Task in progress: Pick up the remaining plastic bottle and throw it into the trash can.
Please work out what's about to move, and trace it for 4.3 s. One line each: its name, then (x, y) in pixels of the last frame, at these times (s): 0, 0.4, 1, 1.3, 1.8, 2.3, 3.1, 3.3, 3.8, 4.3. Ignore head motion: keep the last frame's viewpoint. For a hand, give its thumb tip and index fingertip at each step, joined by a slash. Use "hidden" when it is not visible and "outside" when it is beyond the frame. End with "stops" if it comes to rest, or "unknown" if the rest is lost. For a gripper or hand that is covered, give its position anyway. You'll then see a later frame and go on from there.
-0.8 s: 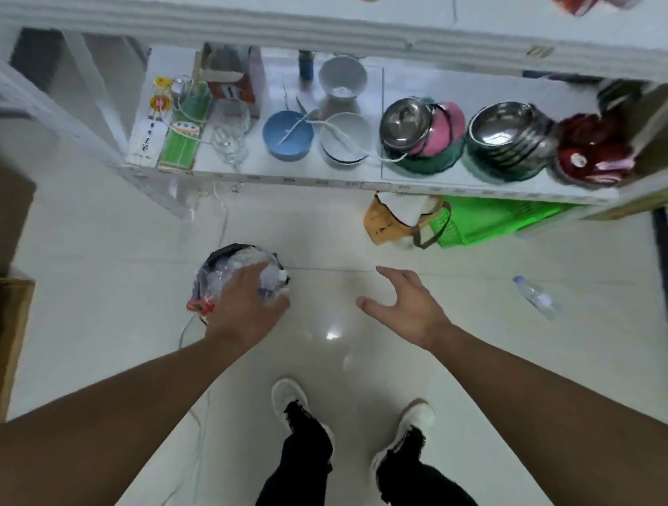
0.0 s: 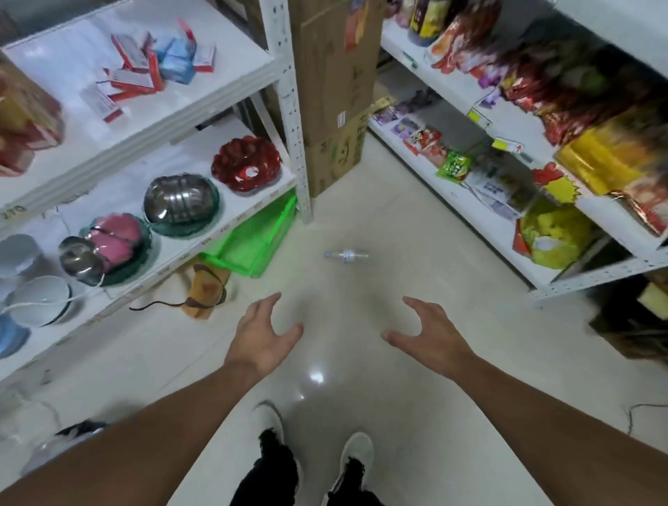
clear plastic bottle with white and light blue label: (348, 256) (348, 256) (348, 256) (351, 258) (366, 223) (325, 231) outside outside outside (52, 482)
left hand: (300, 323)/(278, 292) (329, 253)/(316, 233) (340, 260)/(332, 241) (338, 264)/(336, 255) (345, 235)/(346, 222) (307, 258)/(296, 240) outside outside outside outside/(5, 487)
right hand: (384, 330)/(403, 296) (381, 264)/(398, 247) (362, 260)/(366, 240) (363, 266)/(362, 252) (382, 233)/(378, 211) (356, 232)/(335, 210) outside/(89, 502) outside/(68, 494) (62, 497)/(55, 466) (73, 490)/(78, 461)

